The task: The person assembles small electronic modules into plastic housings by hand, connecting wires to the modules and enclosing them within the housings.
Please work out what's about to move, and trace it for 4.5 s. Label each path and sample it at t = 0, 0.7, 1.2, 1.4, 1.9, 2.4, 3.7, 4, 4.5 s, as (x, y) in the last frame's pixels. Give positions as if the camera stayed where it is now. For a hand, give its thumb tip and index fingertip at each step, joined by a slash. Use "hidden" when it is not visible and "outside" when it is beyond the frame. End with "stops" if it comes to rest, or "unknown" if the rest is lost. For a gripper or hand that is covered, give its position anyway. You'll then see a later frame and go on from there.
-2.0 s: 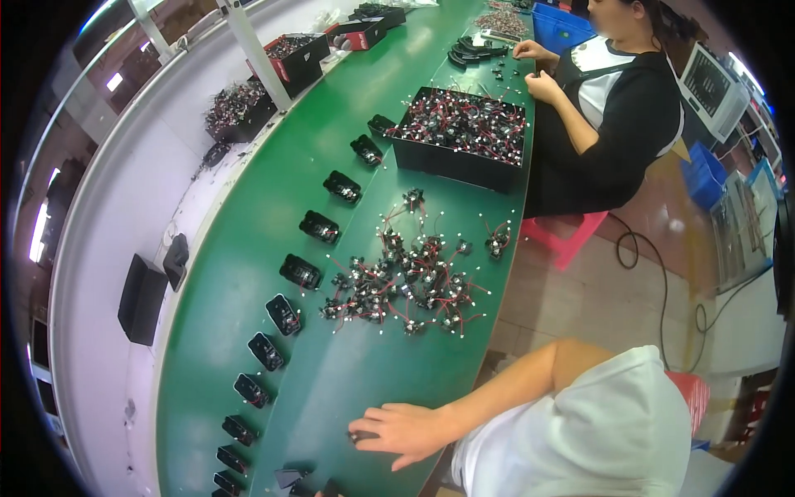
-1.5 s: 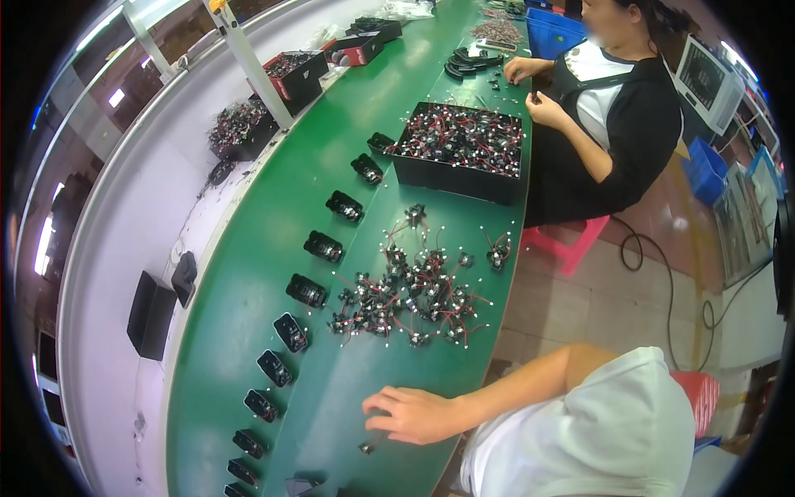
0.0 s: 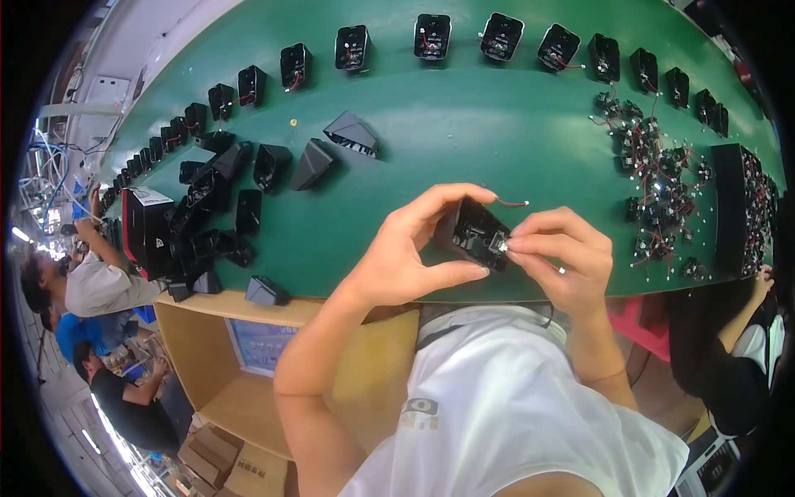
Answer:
black plastic housing: (472, 234) (465, 232) (475, 248) (473, 240) (479, 219) (499, 216) (529, 229) (732, 97) hidden
small electronic module with red wire: (499, 245) (487, 255) (483, 274) (480, 265) hidden hidden hidden hidden hidden
left hand: (480, 278)/(487, 197) (473, 270)/(486, 188) (462, 288)/(499, 194) (468, 274)/(494, 186) (484, 227)/(487, 177) (489, 248)/(482, 179) (470, 264)/(469, 187) (330, 176)/(301, 139) (353, 195)/(305, 150)
right hand: (510, 251)/(515, 240) (498, 257)/(500, 248) (490, 276)/(493, 265) (494, 267)/(492, 259) (494, 271)/(492, 237) (550, 211)/(491, 192) (548, 281)/(557, 256) (726, 114)/(730, 102) (718, 111)/(716, 107)

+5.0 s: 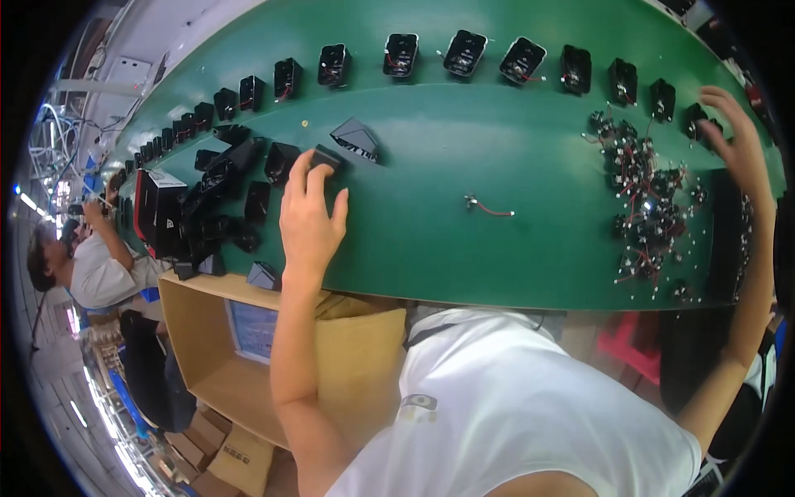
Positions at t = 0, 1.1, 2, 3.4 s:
black plastic housing: (325, 163) (490, 217) (487, 248) (497, 258)
small electronic module with red wire: (472, 203) (517, 229) (478, 265) hidden
left hand: (344, 195)/(330, 171) (467, 250)/(482, 192) (461, 268)/(486, 195) (492, 284)/(473, 213)
right hand: (715, 120)/(709, 95) (516, 248)/(513, 237) (485, 272)/(483, 267) (498, 262)/(497, 238)

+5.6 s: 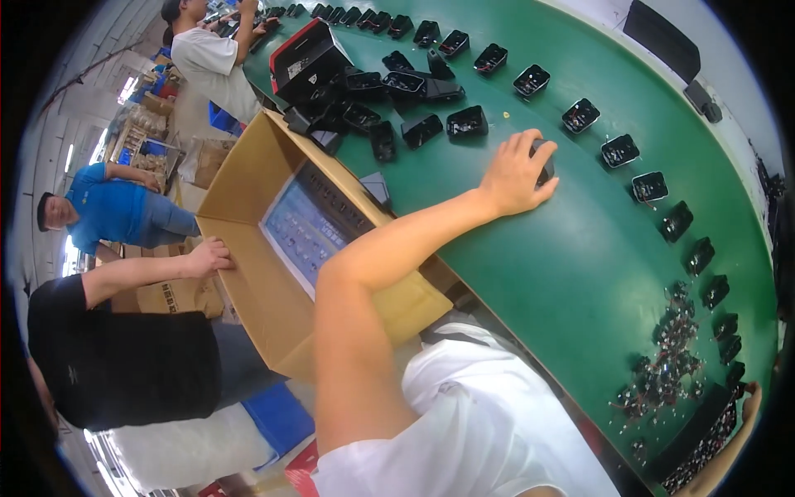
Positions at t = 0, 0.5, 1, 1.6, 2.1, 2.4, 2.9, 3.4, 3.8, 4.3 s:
black plastic housing: (542, 162) (571, 246) (562, 239) (701, 324) (681, 444) (688, 439) (704, 430) (728, 432) (740, 405) (740, 410)
small electronic module with red wire: hidden hidden (642, 323) (691, 437) (704, 406) (710, 388) (719, 359) (730, 402) (738, 416) (734, 422)
left hand: (561, 183)/(564, 146) (555, 261)/(582, 207) (532, 250)/(564, 199) (669, 339)/(695, 284) (662, 460)/(683, 417) (673, 459)/(690, 417) (687, 443)/(701, 399) (703, 455)/(728, 397) (713, 435)/(739, 377) (715, 441)/(735, 391)

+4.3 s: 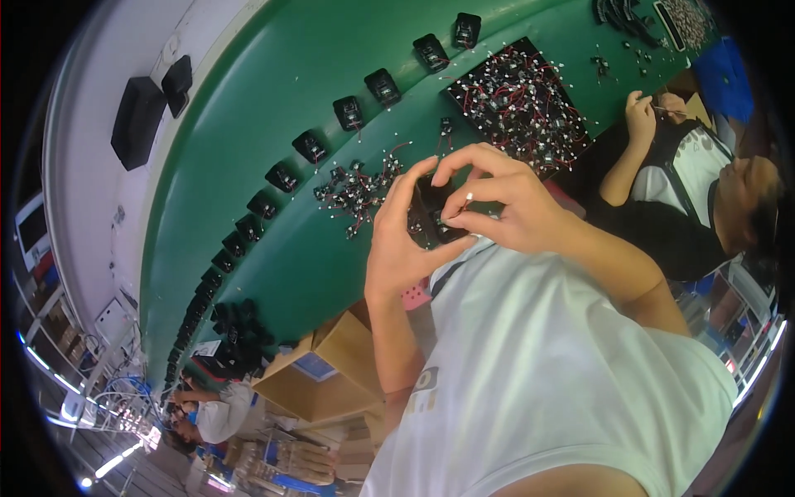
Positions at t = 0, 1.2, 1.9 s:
black plastic housing: (434, 207) (477, 174) (504, 4)
left hand: (470, 234)/(433, 161) (506, 202)/(464, 144) (403, 182)/(372, 165)
right hand: (460, 221)/(456, 215) (506, 172)/(464, 177) (513, 22)/(513, 9)

